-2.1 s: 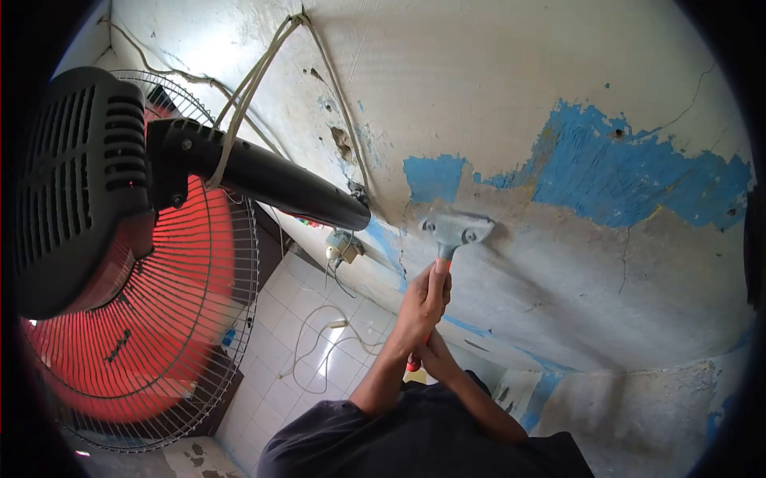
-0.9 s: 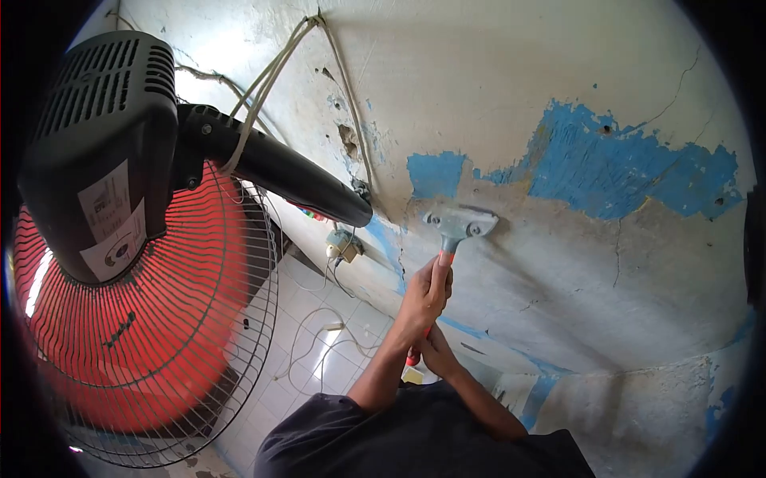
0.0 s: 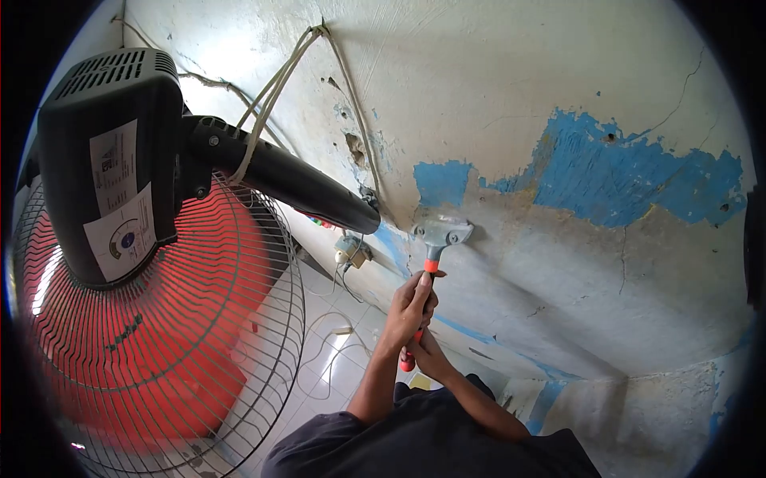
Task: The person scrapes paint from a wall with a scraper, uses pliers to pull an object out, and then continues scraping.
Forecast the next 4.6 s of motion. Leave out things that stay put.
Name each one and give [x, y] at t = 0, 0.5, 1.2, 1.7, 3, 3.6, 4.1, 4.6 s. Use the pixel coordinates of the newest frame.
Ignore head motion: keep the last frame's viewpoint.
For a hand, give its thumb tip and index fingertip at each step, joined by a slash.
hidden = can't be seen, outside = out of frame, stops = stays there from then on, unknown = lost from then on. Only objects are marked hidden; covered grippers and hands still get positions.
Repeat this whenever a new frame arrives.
paint scraper with orange and black handle: [431, 265] [427, 258] [422, 257] [425, 239] [422, 238] [423, 261] [426, 238] [421, 259]
left hand: [426, 274]/[443, 277] [422, 262]/[439, 265] [418, 261]/[434, 264] [421, 243]/[436, 248] [421, 239]/[440, 245] [421, 260]/[437, 269] [425, 243]/[442, 252] [420, 257]/[436, 266]
right hand: [404, 336]/[406, 338] [398, 328]/[395, 325] [392, 322]/[389, 313] [391, 316]/[386, 309] [397, 310]/[391, 301] [399, 328]/[394, 323] [401, 323]/[396, 309] [394, 327]/[393, 318]

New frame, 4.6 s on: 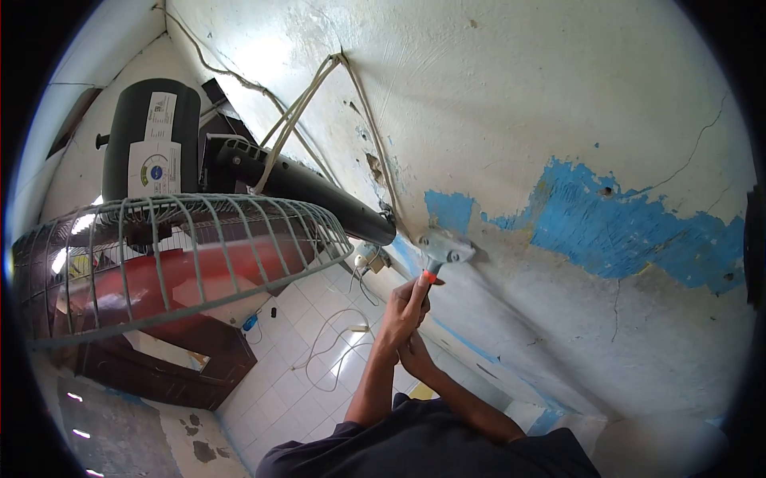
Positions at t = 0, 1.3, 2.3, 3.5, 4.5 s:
paint scraper with orange and black handle: [429, 276] [430, 260] [428, 266] stops

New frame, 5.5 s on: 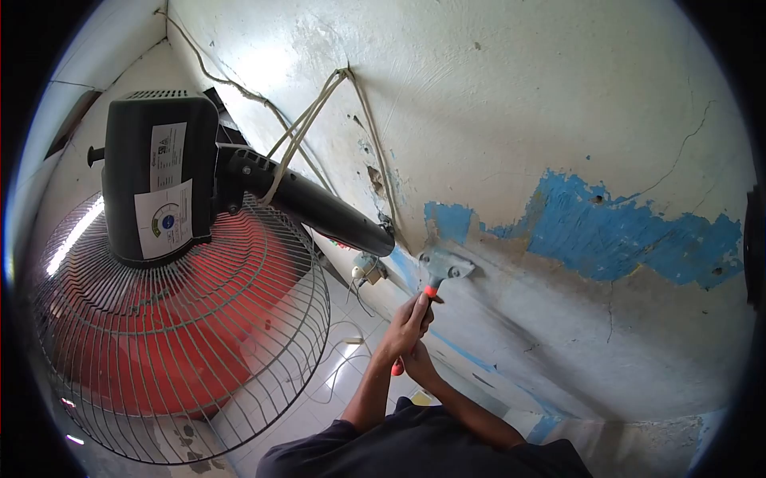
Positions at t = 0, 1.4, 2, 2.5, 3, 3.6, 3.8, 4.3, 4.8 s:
right hand: [397, 345]/[397, 351] [383, 361]/[378, 361] [382, 357]/[382, 367] [376, 349]/[375, 356] [380, 352]/[380, 360] [379, 358]/[376, 361] [378, 357]/[376, 361] [381, 356]/[379, 360] [384, 361]/[384, 369]

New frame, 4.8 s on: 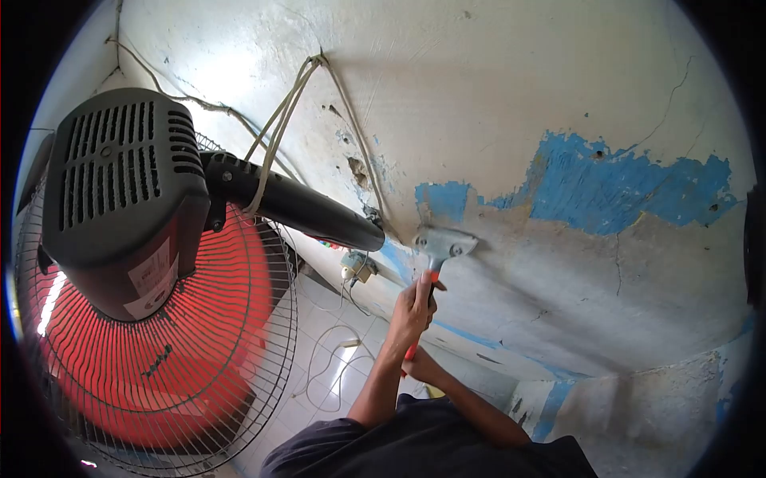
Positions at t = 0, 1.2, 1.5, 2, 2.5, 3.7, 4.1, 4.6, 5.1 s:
paint scraper with orange and black handle: [431, 276] [432, 276] [435, 278] [450, 280] [447, 276] [451, 270] [454, 275] [452, 272] [442, 271]
left hand: [424, 272]/[442, 291] [427, 273]/[443, 295] [431, 275]/[448, 296] [447, 279]/[463, 301] [443, 279]/[456, 305] [448, 271]/[468, 300] [460, 303]/[473, 294] [455, 294]/[467, 284] [444, 290]/[455, 282]
right hand: [395, 358]/[396, 366] [397, 357]/[400, 366] [398, 358]/[402, 367] [412, 368]/[415, 379] [414, 370]/[415, 380] [432, 369]/[436, 378] [443, 365]/[447, 377] [426, 367]/[428, 381] [421, 359]/[423, 373]

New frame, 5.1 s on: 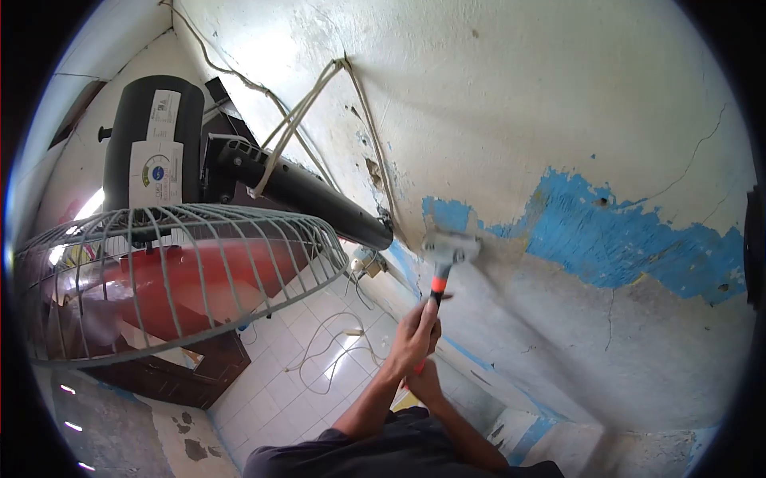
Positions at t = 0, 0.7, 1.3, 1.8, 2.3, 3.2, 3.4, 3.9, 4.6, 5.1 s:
paint scraper with orange and black handle: [439, 284] [426, 280] [426, 275] [422, 277] [421, 269] [415, 275] [410, 277] [416, 274] [416, 270] [420, 250]
left hand: [432, 304]/[448, 298] [419, 294]/[433, 294] [419, 291]/[431, 291] [416, 288]/[427, 289] [413, 281]/[426, 286] [407, 285]/[415, 290] [402, 288]/[409, 293] [410, 283]/[418, 288] [409, 279]/[418, 285] [412, 261]/[422, 270]
right hand: [401, 363]/[400, 377] [386, 358]/[379, 345] [379, 352]/[375, 340] [383, 347]/[376, 338] [378, 343]/[371, 338] [353, 343]/[357, 323] [348, 344]/[352, 324] [365, 333]/[365, 317] [371, 325]/[376, 308] [374, 315]/[380, 297]

